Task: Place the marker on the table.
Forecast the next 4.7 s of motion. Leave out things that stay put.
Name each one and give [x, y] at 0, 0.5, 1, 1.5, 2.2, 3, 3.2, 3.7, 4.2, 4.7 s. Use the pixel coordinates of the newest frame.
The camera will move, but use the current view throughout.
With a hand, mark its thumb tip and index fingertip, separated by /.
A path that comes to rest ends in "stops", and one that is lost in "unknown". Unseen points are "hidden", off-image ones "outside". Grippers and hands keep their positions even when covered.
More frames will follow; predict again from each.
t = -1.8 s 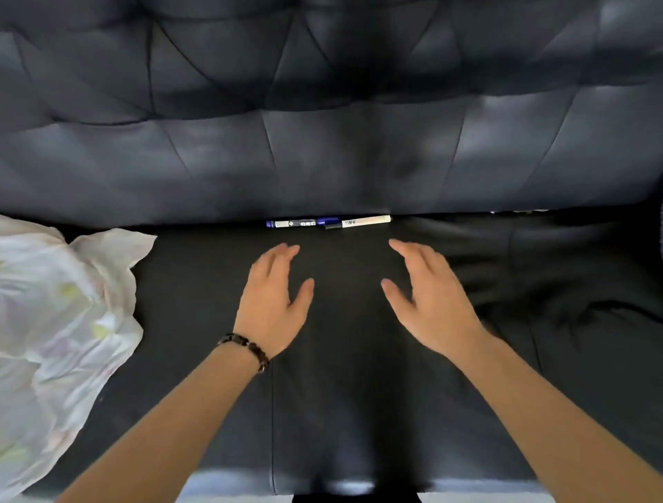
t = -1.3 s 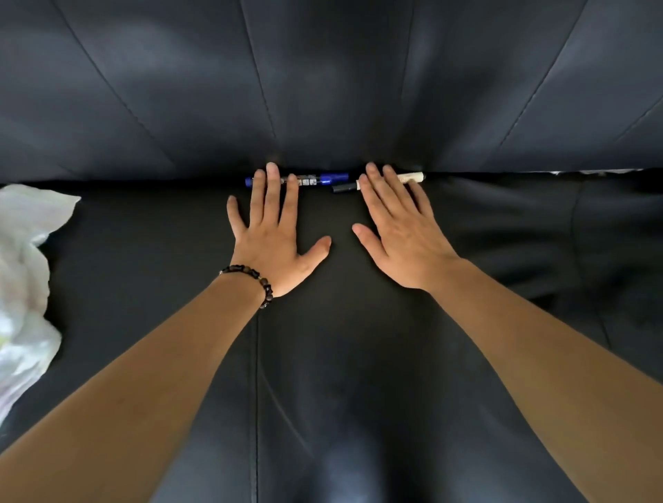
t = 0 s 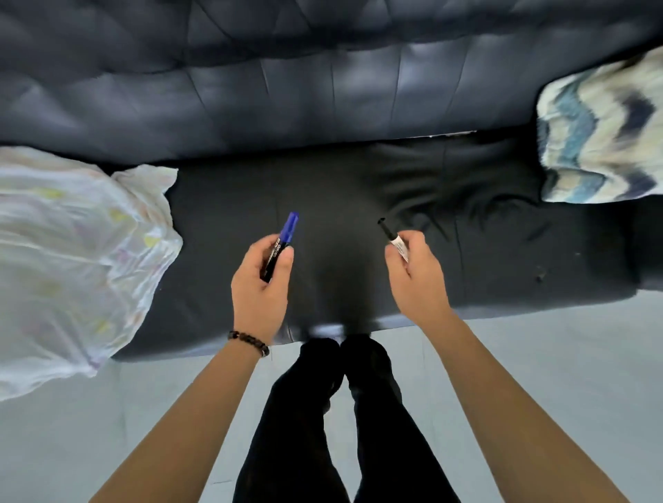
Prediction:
blue-capped marker: [280, 247] hidden hidden hidden hidden outside outside outside outside outside
white marker with black cap: [400, 246] hidden hidden hidden hidden hidden outside outside outside outside

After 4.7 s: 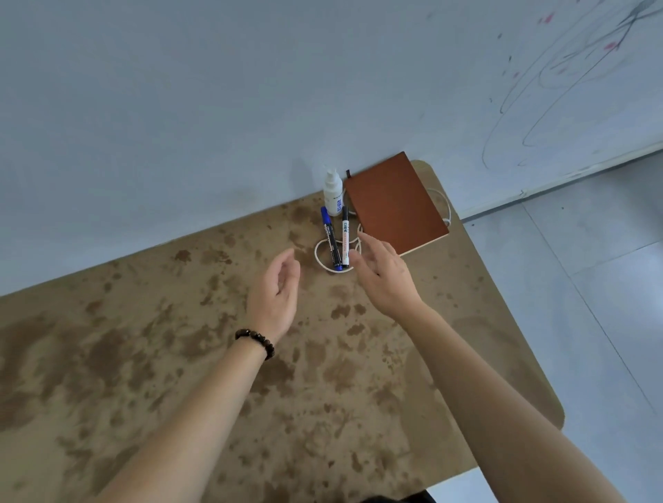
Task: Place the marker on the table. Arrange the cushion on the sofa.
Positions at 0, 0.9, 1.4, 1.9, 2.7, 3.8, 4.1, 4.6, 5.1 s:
left hand: [298, 261]/[295, 249] outside unknown
right hand: [355, 251]/[357, 235] outside unknown

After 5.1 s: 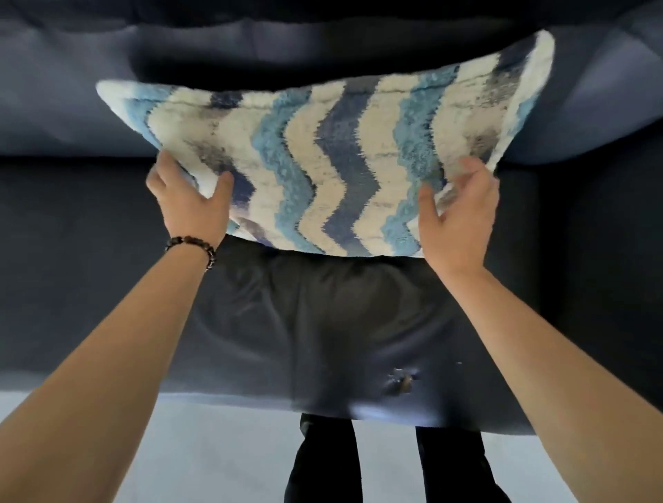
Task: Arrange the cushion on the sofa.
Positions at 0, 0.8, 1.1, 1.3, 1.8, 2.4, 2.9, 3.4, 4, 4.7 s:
left hand: [230, 172]/[164, 150] [264, 233]/[239, 202] outside/[77, 487] unknown
right hand: [425, 183]/[457, 167] [394, 223]/[423, 187] outside/[526, 380] unknown

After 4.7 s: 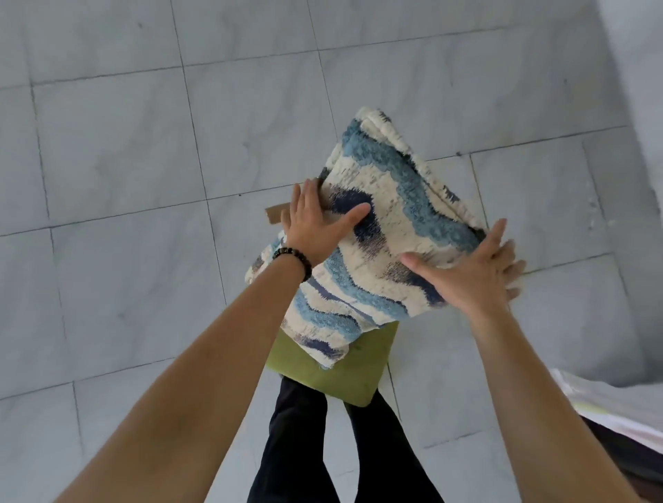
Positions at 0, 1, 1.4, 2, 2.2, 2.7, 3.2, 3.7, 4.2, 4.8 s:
blue and cream zigzag cushion: [368, 239] [414, 314] outside outside outside outside outside outside outside outside
left hand: [368, 206]/[322, 182] [423, 169]/[386, 176] outside unknown
right hand: [403, 254]/[499, 219] outside unknown

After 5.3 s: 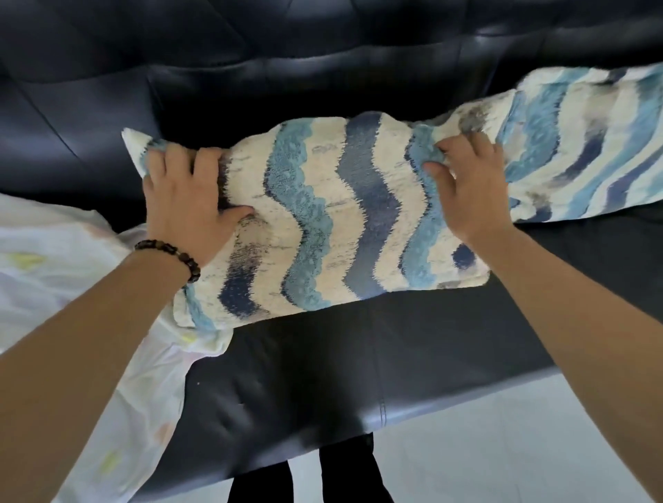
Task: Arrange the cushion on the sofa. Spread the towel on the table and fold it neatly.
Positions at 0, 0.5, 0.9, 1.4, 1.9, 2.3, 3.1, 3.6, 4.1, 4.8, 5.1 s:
blue and cream zigzag cushion: [331, 213] [334, 153] [355, 149] [299, 175] stops
white towel with pastel pattern: [67, 280] [67, 280] [67, 280] [67, 280] outside outside [5, 417] [6, 445] outside hidden hidden
left hand: [248, 206]/[207, 156] [236, 129]/[200, 81] [220, 181]/[195, 122] [177, 351]/[151, 306] [17, 406]/[2, 417] outside [58, 478]/[46, 486] outside unknown
right hand: [432, 158]/[442, 148] [443, 145]/[456, 113] [400, 189]/[452, 131] [213, 345]/[208, 298] [140, 386]/[131, 367] [108, 413]/[120, 384] [235, 387]/[240, 363] [133, 447]/[87, 404] [261, 429]/[223, 386] unknown

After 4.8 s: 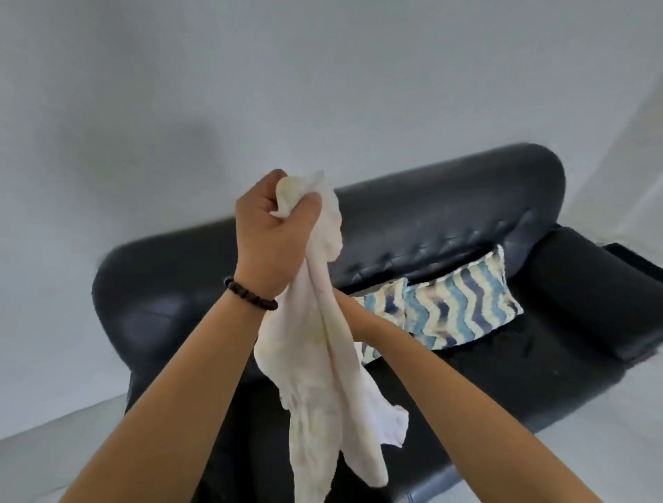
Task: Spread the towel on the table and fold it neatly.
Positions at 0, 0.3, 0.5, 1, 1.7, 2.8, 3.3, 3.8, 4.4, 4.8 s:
white towel with pastel pattern: [316, 347] [352, 339] [468, 401] outside hidden hidden hidden outside outside outside
left hand: [310, 196]/[285, 215] [353, 241]/[333, 258] [517, 369]/[482, 309] outside unknown
right hand: [308, 313]/[305, 287] [484, 294]/[473, 303] outside unknown

